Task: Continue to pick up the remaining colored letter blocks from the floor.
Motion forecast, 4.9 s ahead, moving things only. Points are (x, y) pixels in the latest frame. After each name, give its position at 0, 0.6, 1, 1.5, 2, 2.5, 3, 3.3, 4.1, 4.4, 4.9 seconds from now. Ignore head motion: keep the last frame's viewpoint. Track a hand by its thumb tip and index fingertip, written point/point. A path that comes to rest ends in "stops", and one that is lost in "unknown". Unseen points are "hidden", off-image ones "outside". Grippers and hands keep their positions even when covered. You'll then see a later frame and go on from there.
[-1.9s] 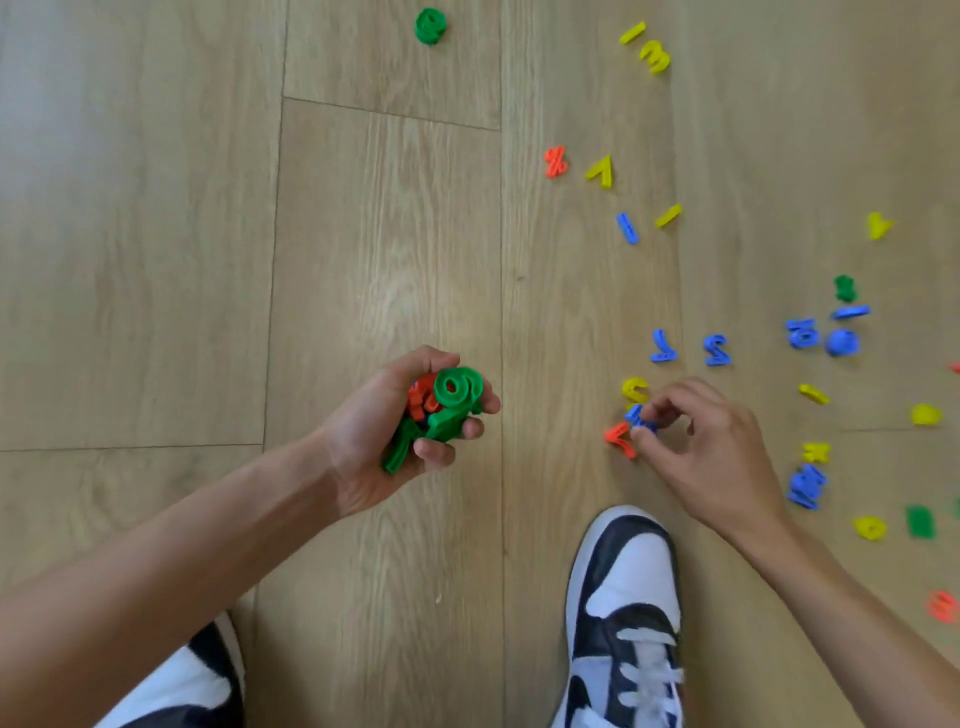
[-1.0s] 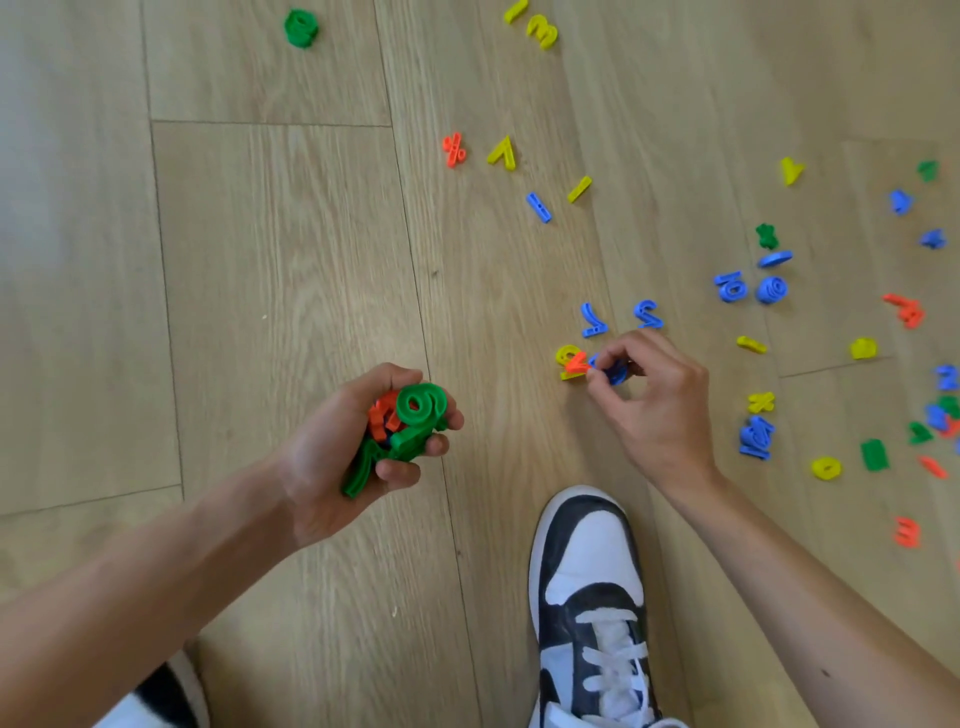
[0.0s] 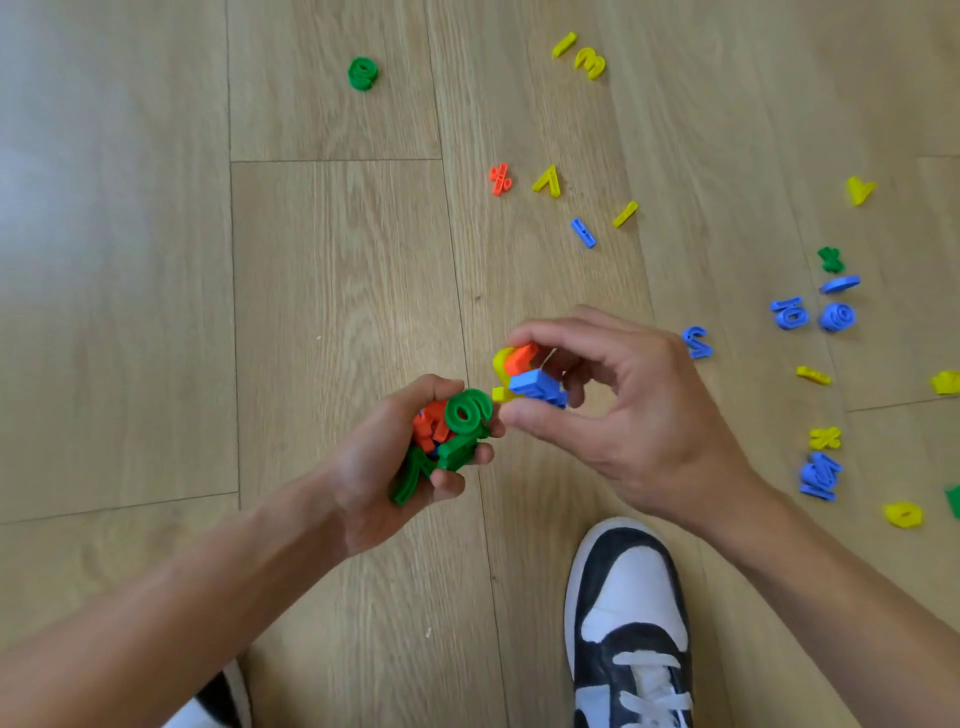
bunch of green and red plastic numbers: (446, 432) (455, 371) outside hidden hidden hidden hidden hidden hidden hidden outside
blue plastic number: (537, 387) (492, 315) hidden hidden hidden hidden hidden hidden hidden hidden hidden
small red plastic symbol: (521, 359) (470, 279) hidden hidden hidden hidden hidden hidden hidden hidden hidden
yellow number 2: (504, 372) (452, 287) hidden hidden hidden hidden hidden hidden hidden hidden hidden
left hand: (469, 391)/(499, 414) (483, 270)/(520, 288) unknown
right hand: (502, 403)/(503, 353) (454, 323)/(467, 259) unknown

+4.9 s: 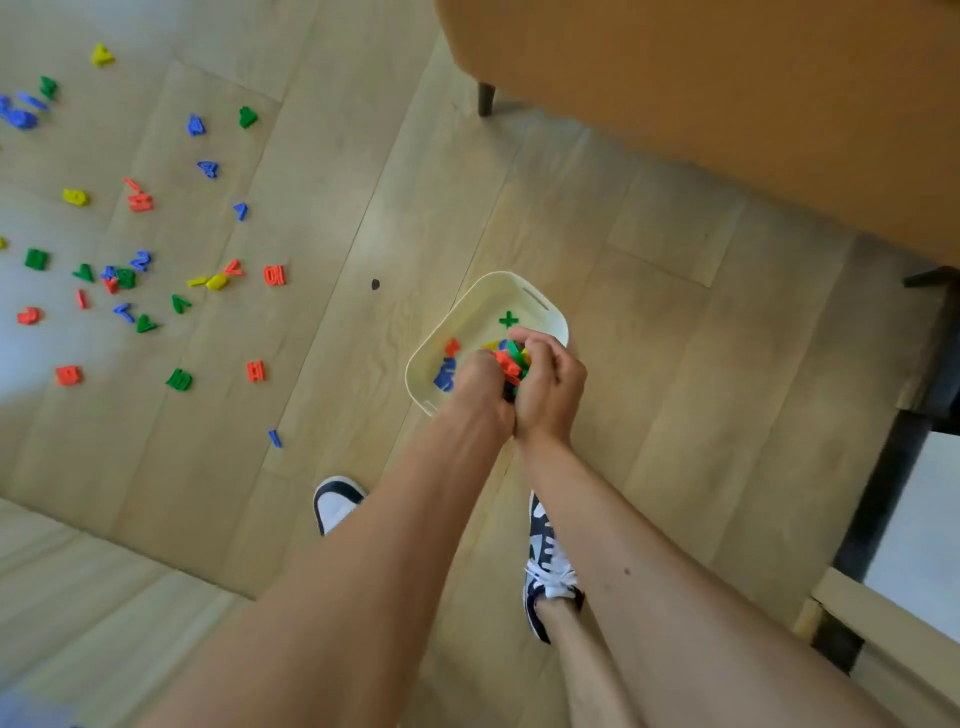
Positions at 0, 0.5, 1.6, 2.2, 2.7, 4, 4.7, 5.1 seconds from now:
bunch of green and red plastic numbers: (510, 363) (496, 350) (496, 350) hidden hidden hidden hidden hidden
blue plastic bar: (274, 438) (274, 438) (274, 438) (238, 424) (205, 412) (181, 375) (196, 337) (201, 334)
red H-shaped piece: (255, 371) (255, 371) (255, 371) (255, 371) (260, 369) (266, 282) (262, 288) (162, 320)
green number 10: (180, 380) (180, 380) (180, 380) (180, 380) (180, 380) (181, 371) (196, 325) (196, 309)
red number 10: (274, 275) (274, 275) (274, 275) (274, 275) (274, 275) (275, 276) (270, 281) (168, 316)
left hand: (498, 363)/(522, 356) (457, 335)/(481, 342) (79, 534)/(111, 535) (269, 439)/(255, 430) (209, 412)/(204, 399) (194, 376)/(183, 365) (181, 311)/(201, 309) (161, 299)/(202, 301)
right hand: (530, 355)/(505, 339) (524, 334)/(509, 331) (113, 451)/(150, 426) (238, 379)/(213, 369) (267, 362)/(259, 364) (269, 292)/(263, 286) (272, 294)/(255, 291) (170, 333)/(158, 318)

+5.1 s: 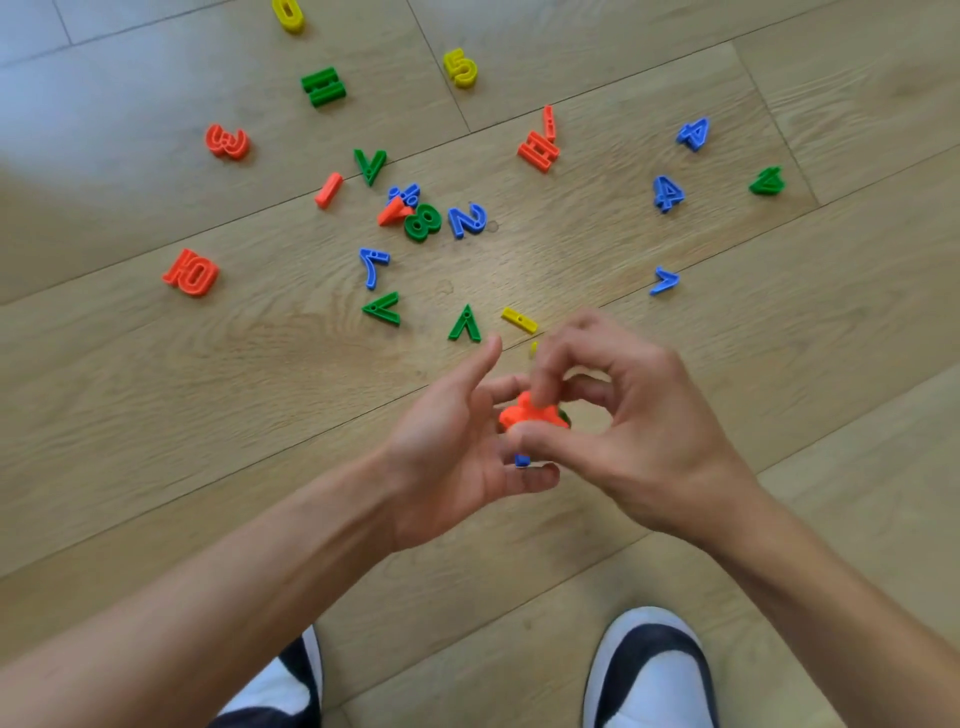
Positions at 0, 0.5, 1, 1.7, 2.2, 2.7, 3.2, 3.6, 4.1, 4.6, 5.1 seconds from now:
blue plastic bar: (522, 459) hidden hidden (457, 358) hidden hidden hidden hidden hidden hidden hidden
red H-shaped piece: (528, 416) hidden hidden (430, 379) (536, 391) hidden hidden hidden hidden hidden hidden
green number 10: (562, 417) hidden hidden (466, 371) (559, 397) outside hidden hidden hidden hidden hidden
red number 10: (540, 413) hidden hidden (439, 355) hidden hidden hidden hidden hidden hidden hidden
rounded yellow plastic number: (547, 349) (547, 349) (563, 355) (497, 343) (568, 348) outside hidden hidden hidden hidden hidden
red V-shaped piece: (583, 351) (582, 352) (587, 341) (485, 326) (595, 360) hidden hidden hidden hidden hidden hidden
green V-shaped piece: (465, 324) hidden hidden (460, 379) hidden hidden hidden hidden hidden hidden hidden
red number 10: (190, 272) (190, 272) (190, 272) (190, 272) (190, 272) (190, 272) (190, 272) (190, 272) (190, 272) (234, 274) (282, 232)
left hand: (511, 342)/(571, 402) (508, 309)/(473, 285) (477, 320)/(459, 316) (483, 311)/(510, 338) (612, 288)/(628, 336) outside outside (954, 484)/(862, 507) (279, 262)/(276, 257) (237, 277)/(224, 244) (258, 213)/(279, 198)
right hand: (508, 440)/(538, 415) (555, 356)/(555, 328) (588, 349)/(564, 345) (494, 341)/(488, 328) (587, 344)/(583, 320) outside outside (937, 513)/(933, 469) (438, 320)/(426, 281) (392, 229)/(362, 172) (401, 214)/(384, 204)

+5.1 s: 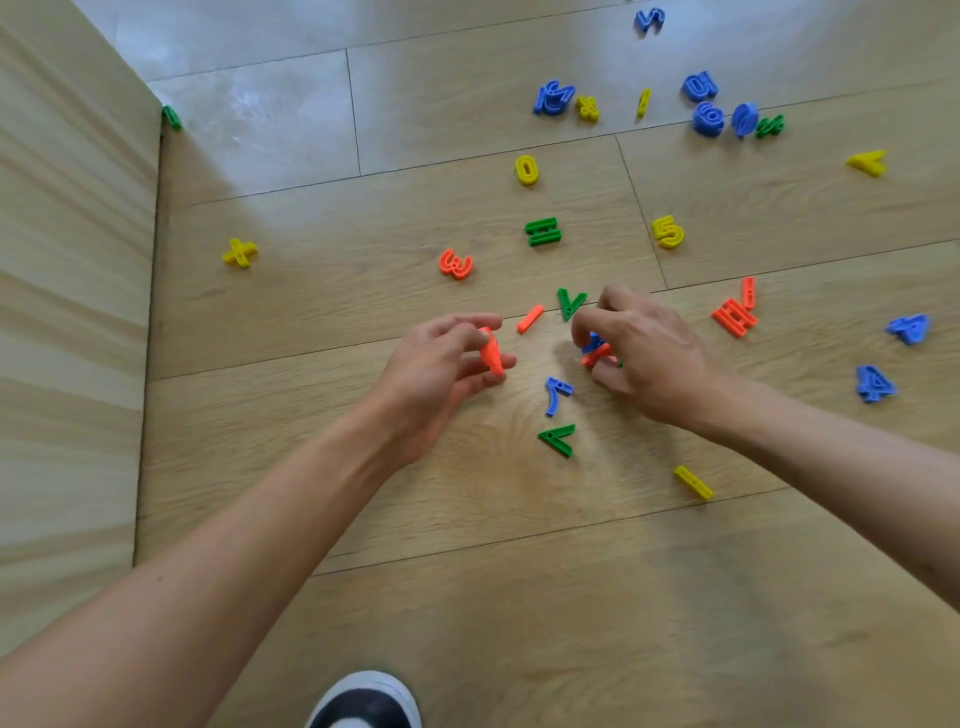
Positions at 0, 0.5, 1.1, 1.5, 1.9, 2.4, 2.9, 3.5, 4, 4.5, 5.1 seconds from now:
red number 10: (490, 353) hidden hidden hidden hidden (531, 355) (493, 354) (508, 399) (535, 433) (492, 422) (473, 429)
red plastic number: (598, 354) (572, 334) (521, 320) (528, 323) (543, 319) (532, 287) (503, 343) (519, 392) (552, 427) (503, 407) (489, 414)
blue percent sign: (593, 342) (574, 321) (524, 306) (525, 314) (544, 308) (546, 274) (506, 320) (530, 368) hidden hidden hidden
yellow plus sign: (238, 252) (282, 237) (331, 220) hidden hidden hidden (527, 348) (547, 389) (529, 390) (513, 390) hidden
red number 3: (456, 264) (456, 264) (456, 264) (469, 267) (475, 283) (480, 308) (487, 343) (511, 386) (531, 421) hidden hidden
green number 8: (624, 378) (624, 378) (624, 378) (624, 378) (624, 378) (624, 378) (624, 378) (630, 381) (553, 385) (469, 403) (458, 408)
blue number 2: (658, 374) (658, 374) (658, 374) (658, 374) (658, 374) (658, 374) (658, 374) (654, 376) (586, 384) (493, 385) (479, 391)
blue number 7: (557, 395) (557, 395) (557, 395) (557, 395) (557, 395) (557, 395) (557, 395) (557, 395) (557, 395) (557, 395) (567, 427)
green V-shaped piece: (557, 440) (557, 440) (557, 440) (557, 440) (557, 440) (557, 440) (557, 440) (557, 440) (557, 440) (557, 440) (594, 445)
left hand: (483, 339)/(502, 329) (258, 216)/(232, 209) (357, 216)/(358, 202) (471, 254)/(461, 261) (497, 296)/(466, 272) (537, 286)/(568, 306) (515, 288)/(532, 319) (558, 348)/(548, 371) (544, 342)/(589, 388) (496, 349)/(523, 374) (478, 360)/(507, 386)
right hand: (595, 355)/(581, 342) (565, 346)/(551, 305) (512, 317)/(496, 308) (521, 315)/(512, 308) (533, 315)/(531, 306) (522, 301)/(518, 276) (620, 342)/(628, 302) (634, 380)/(632, 359) (563, 388)/(544, 363) (560, 376)/(547, 326) (560, 421)/(558, 420)

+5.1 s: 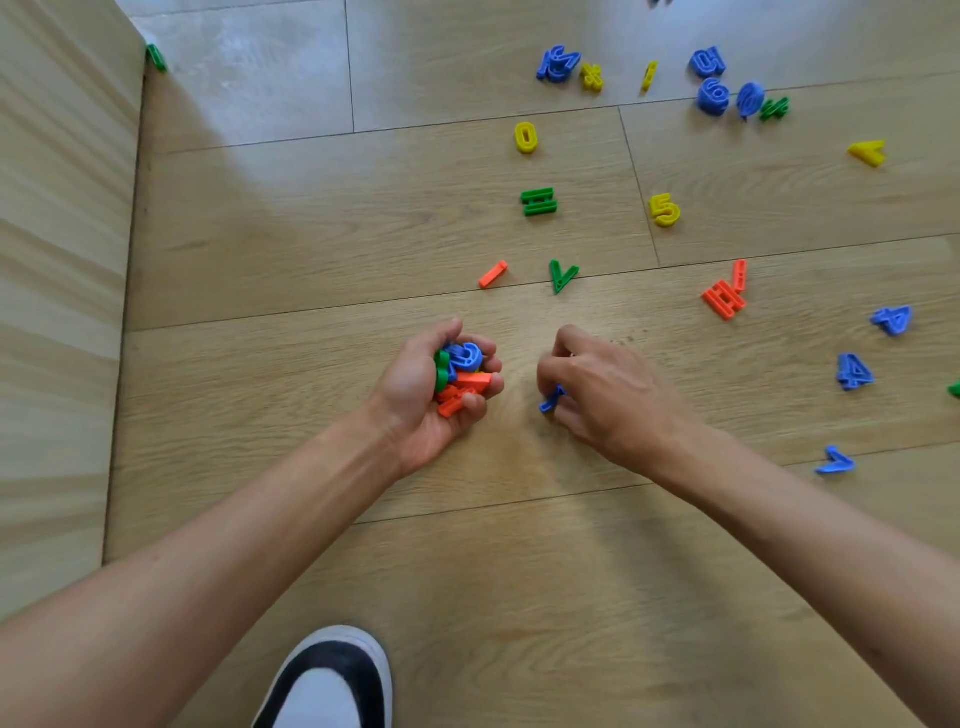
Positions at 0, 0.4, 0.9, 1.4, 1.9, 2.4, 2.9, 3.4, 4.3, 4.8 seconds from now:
yellow plastic bar: (671, 457) (671, 457) (671, 457) (671, 457) (671, 456) (670, 455) (669, 454) (854, 458) outside hidden
red number 10: (458, 396) (471, 413) (498, 434) (509, 435) (510, 448) (555, 465) (562, 470) (626, 520) outside outside
red plastic number: (474, 380) (490, 396) (519, 420) (532, 421) (533, 435) (559, 446) (589, 459) (655, 509) outside hidden
green number 8: (442, 371) (460, 384) (490, 406) (503, 407) (503, 422) (551, 441) (555, 453) (630, 503) outside hidden
blue number 2: (465, 356) (481, 373) (511, 395) (523, 397) (523, 411) (589, 413) (585, 426) (649, 475) hidden hidden
blue number 7: (552, 399) (605, 396) (604, 421) (623, 430) (611, 439) (560, 414) (555, 424) (616, 470) outside outside
green V-shaped piece: (578, 418) (603, 422) (623, 429) (613, 447) (610, 449) (585, 418) (588, 435) (660, 488) outside hidden
blue V-shaped piece: (835, 461) (835, 461) (835, 461) (835, 461) (835, 461) (835, 461) (835, 461) (836, 465) outside hidden
left hand: (466, 325)/(493, 352) (484, 343)/(511, 370) (514, 358)/(543, 392) (525, 361)/(556, 393) (525, 373)/(557, 409) (584, 365)/(619, 406) (593, 382)/(617, 424) (666, 437)/(686, 480) outside outside
right hand: (545, 392)/(543, 391) (614, 400)/(598, 397) (606, 419)/(597, 414) (624, 432)/(586, 393) (619, 437)/(613, 433) (570, 427)/(558, 401) (672, 466)/(671, 454) (871, 480)/(865, 471) outside unknown

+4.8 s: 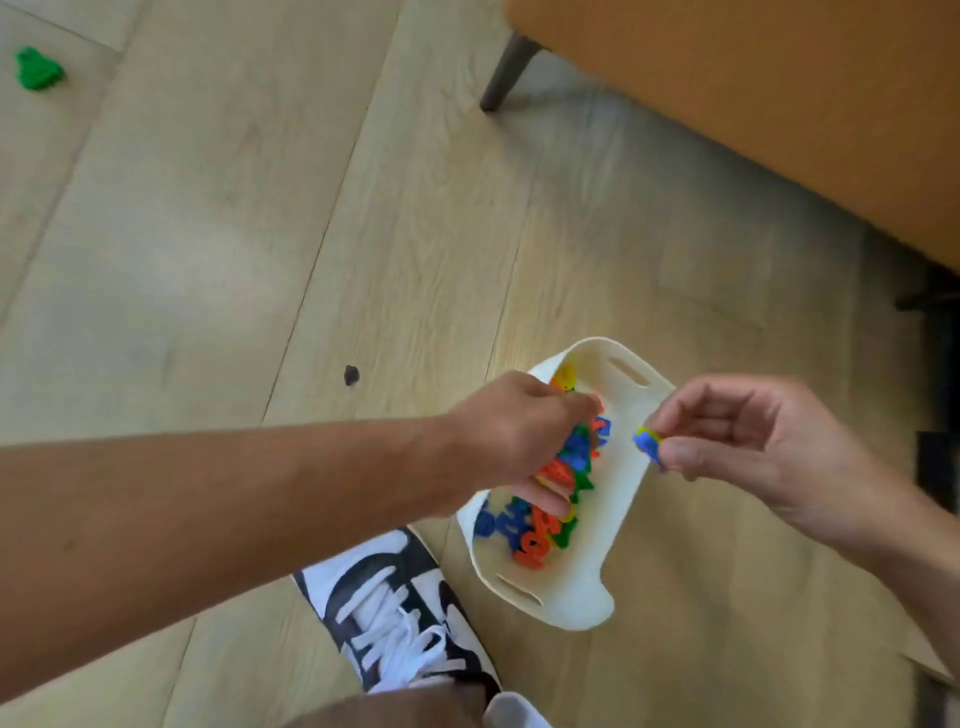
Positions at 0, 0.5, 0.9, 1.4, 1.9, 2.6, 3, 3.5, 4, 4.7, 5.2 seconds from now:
left hand: (602, 401)/(589, 434) (430, 229)/(427, 282) outside outside outside outside outside outside outside outside outside
right hand: (671, 477)/(656, 443) (452, 260)/(425, 244) outside outside outside outside outside outside outside outside outside

